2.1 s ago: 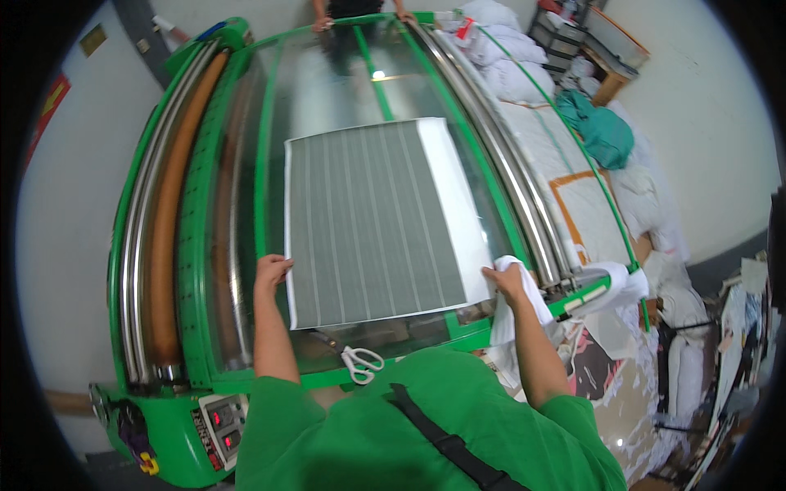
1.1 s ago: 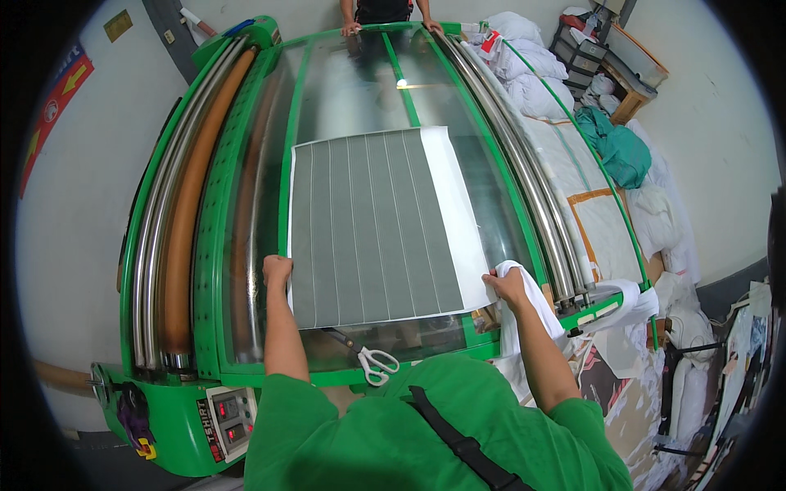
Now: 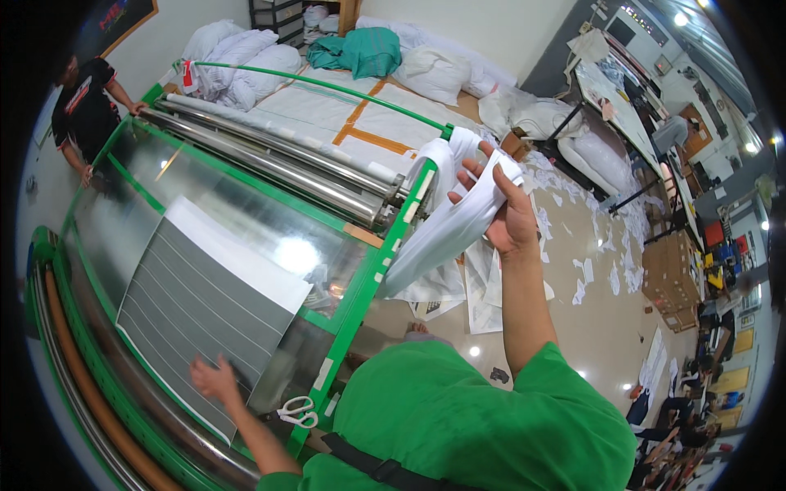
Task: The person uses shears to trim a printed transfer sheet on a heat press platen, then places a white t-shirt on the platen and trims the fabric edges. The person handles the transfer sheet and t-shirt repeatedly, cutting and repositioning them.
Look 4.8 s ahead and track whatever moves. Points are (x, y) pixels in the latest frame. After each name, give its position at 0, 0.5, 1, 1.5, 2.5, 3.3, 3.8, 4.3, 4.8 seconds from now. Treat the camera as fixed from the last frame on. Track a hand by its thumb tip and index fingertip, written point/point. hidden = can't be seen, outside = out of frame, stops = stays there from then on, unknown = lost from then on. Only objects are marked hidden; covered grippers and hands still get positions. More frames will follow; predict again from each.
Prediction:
white fabric piece: (454, 221) (580, 198) (583, 240) (571, 220) (386, 120) (237, 315) (249, 335) (243, 347) (234, 342)
left hand: (222, 358)/(196, 354) (481, 282)/(461, 226) (512, 320)/(511, 306) (419, 347)/(413, 338) (200, 355)/(192, 342) (192, 416)/(191, 413) (233, 442)/(225, 445) (228, 443)/(224, 442) (203, 435)/(200, 434)
right hand: (496, 167)/(484, 146) (577, 179)/(583, 131) (634, 222)/(636, 175) (657, 197)/(653, 163) (500, 44)/(480, 45) (289, 198)/(299, 195) (304, 258)/(307, 249) (296, 290)/(289, 289) (279, 275)/(279, 271)

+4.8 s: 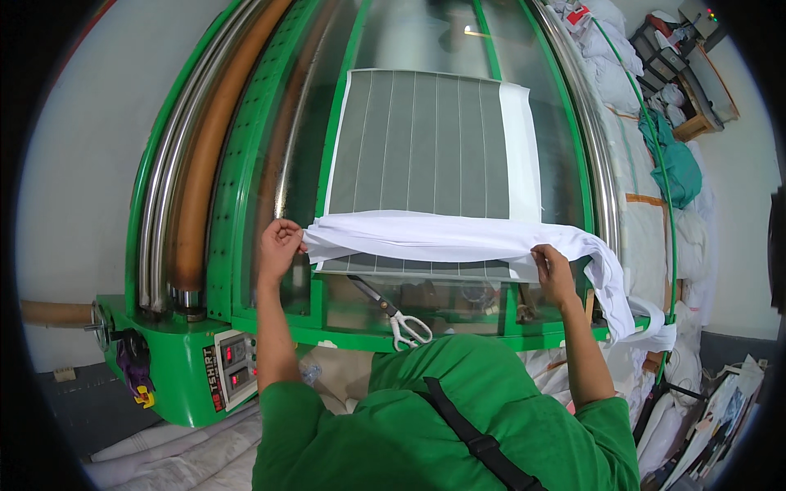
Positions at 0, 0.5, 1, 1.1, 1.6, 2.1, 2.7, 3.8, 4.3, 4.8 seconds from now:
left hand: (303, 233)/(301, 228) (329, 219)/(325, 217) (327, 227)/(324, 217) (327, 227)/(323, 218) (327, 227)/(323, 219) (331, 228)/(331, 220) (338, 224)/(339, 215) (339, 228)/(336, 223) (340, 223)/(340, 218) (338, 217)/(340, 214)
right hand: (535, 255)/(536, 252) (537, 237)/(542, 236) (532, 228)/(535, 226) (530, 235)/(534, 232) (532, 236)/(534, 232) (529, 235)/(531, 232) (536, 254)/(537, 252) (549, 277)/(551, 272) (547, 267)/(551, 262) (546, 253)/(549, 246)

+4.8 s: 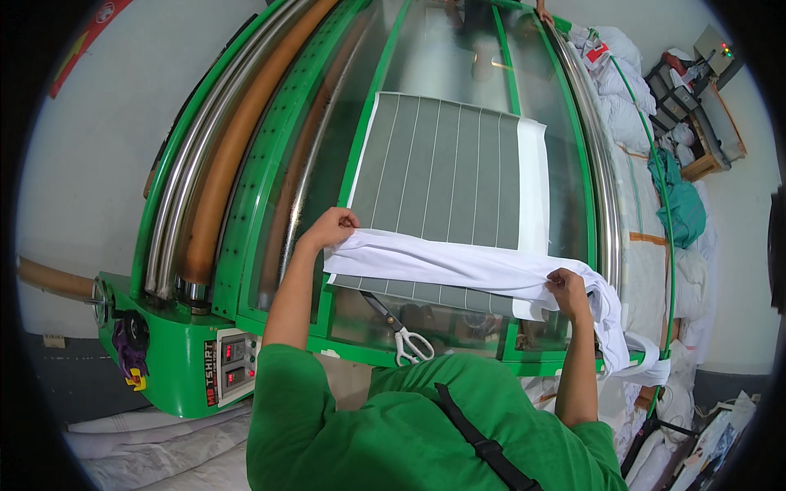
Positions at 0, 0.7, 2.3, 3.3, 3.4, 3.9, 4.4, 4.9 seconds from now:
white fabric piece: (467, 268) (461, 268) (481, 269) (639, 321) (650, 329) (660, 330) (704, 275) (730, 159)
left hand: (353, 233)/(355, 230) (345, 243)/(341, 236) (329, 235)/(330, 216) unknown
right hand: (549, 284)/(552, 278) (546, 287)/(549, 280) (589, 291)/(589, 283) (693, 311)/(698, 308) (708, 307)/(712, 306) (731, 318)/(735, 304) unknown

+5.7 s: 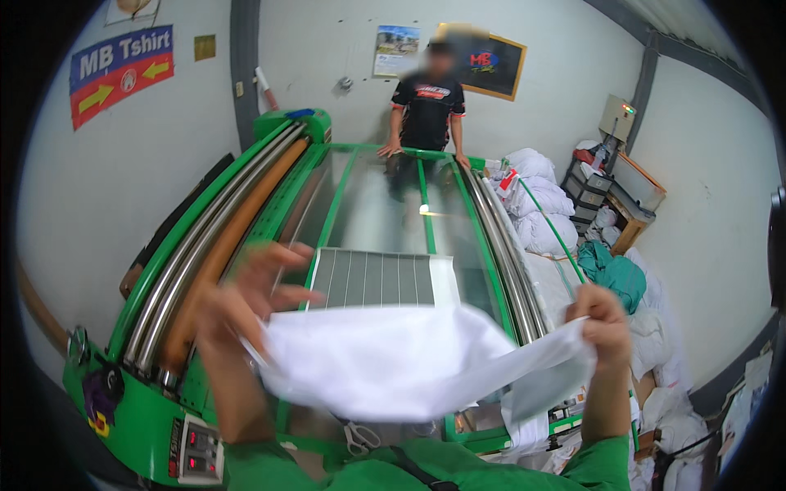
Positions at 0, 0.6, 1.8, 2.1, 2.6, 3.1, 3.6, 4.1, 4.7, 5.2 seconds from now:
grey striped transfer sheet: (383, 292) (385, 319) (424, 315) (423, 326) (412, 308) (398, 312) (397, 287) stops
white fabric piece: (405, 360) (494, 423) (531, 429) (521, 437) (531, 437) (523, 442) (447, 434) (450, 436) (476, 313) (506, 270)
left hand: (260, 351)/(269, 332) outside outside outside outside outside (446, 424)/(451, 416) (430, 429)/(437, 423) (262, 257)/(264, 258) (337, 218)/(340, 219)
right hand: (587, 328)/(580, 324) (433, 363)/(427, 343) (418, 379)/(426, 362) (453, 373)/(454, 347) (417, 378)/(426, 354) (430, 387)/(427, 354) (474, 426)/(444, 412) (489, 394)/(481, 394) (681, 253)/(679, 256) (673, 212)/(674, 218)

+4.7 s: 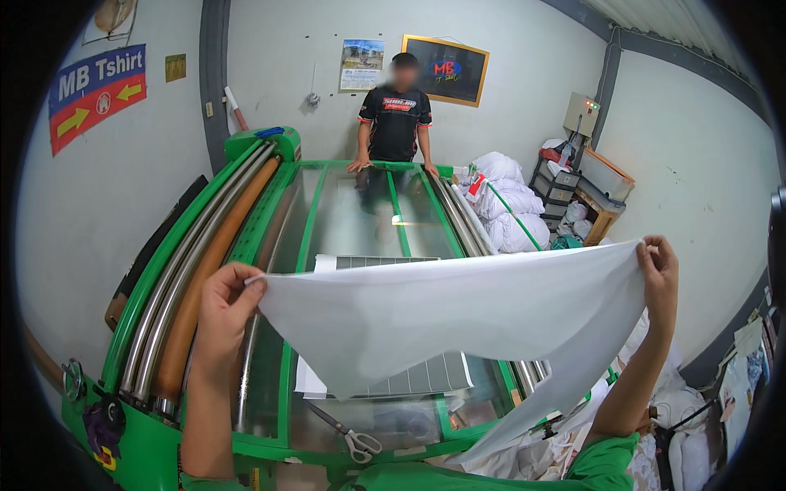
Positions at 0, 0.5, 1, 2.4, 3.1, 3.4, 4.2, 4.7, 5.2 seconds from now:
white fabric piece: (461, 313) (483, 275) (444, 316) (411, 371) (400, 367) (402, 363) (403, 367) (408, 366) (410, 367)
left hand: (264, 280)/(265, 280) (332, 240)/(334, 241) (323, 289)/(321, 287) (317, 322)/(313, 323) (328, 406)/(302, 383) (313, 390)/(296, 378) (319, 368)/(301, 365) (319, 357)/(308, 359) (312, 352)/(305, 353)
right hand: (642, 244)/(641, 247) (634, 208)/(636, 213) (563, 302)/(565, 297) (468, 332)/(473, 332) (466, 386)/(475, 359) (468, 381)/(475, 352) (483, 332)/(489, 319) (477, 323)/(484, 321) (473, 324)/(480, 322)

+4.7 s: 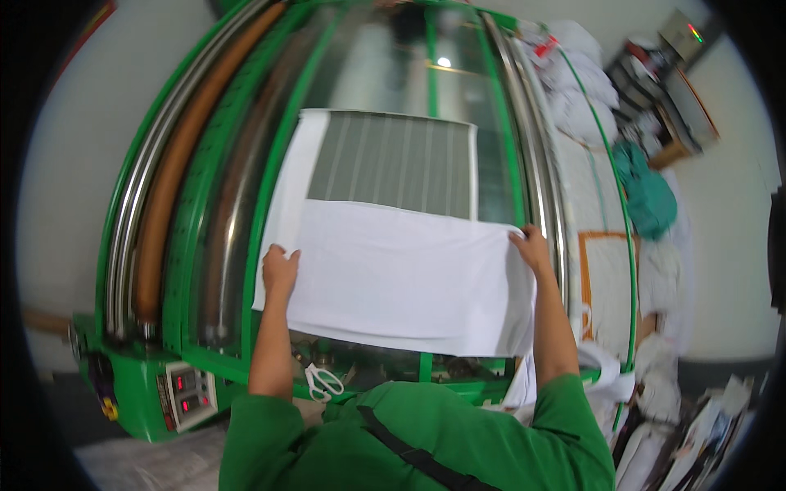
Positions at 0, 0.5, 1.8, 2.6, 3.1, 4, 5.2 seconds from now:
white fabric piece: (405, 276) (410, 277) (411, 280) (422, 290) (425, 290) (435, 282) (390, 292)
left hand: (297, 253)/(284, 254) (290, 244)/(282, 245) (281, 304)/(268, 287) (324, 302)/(304, 272) (372, 322)/(341, 279) (389, 272)/(386, 245) (284, 337)/(273, 344)
right hand: (511, 234)/(520, 232) (504, 233)/(515, 230) (470, 339)/(499, 313) (449, 348)/(465, 321) (469, 353)/(479, 342) (387, 277)/(396, 249) (368, 397)/(358, 380)

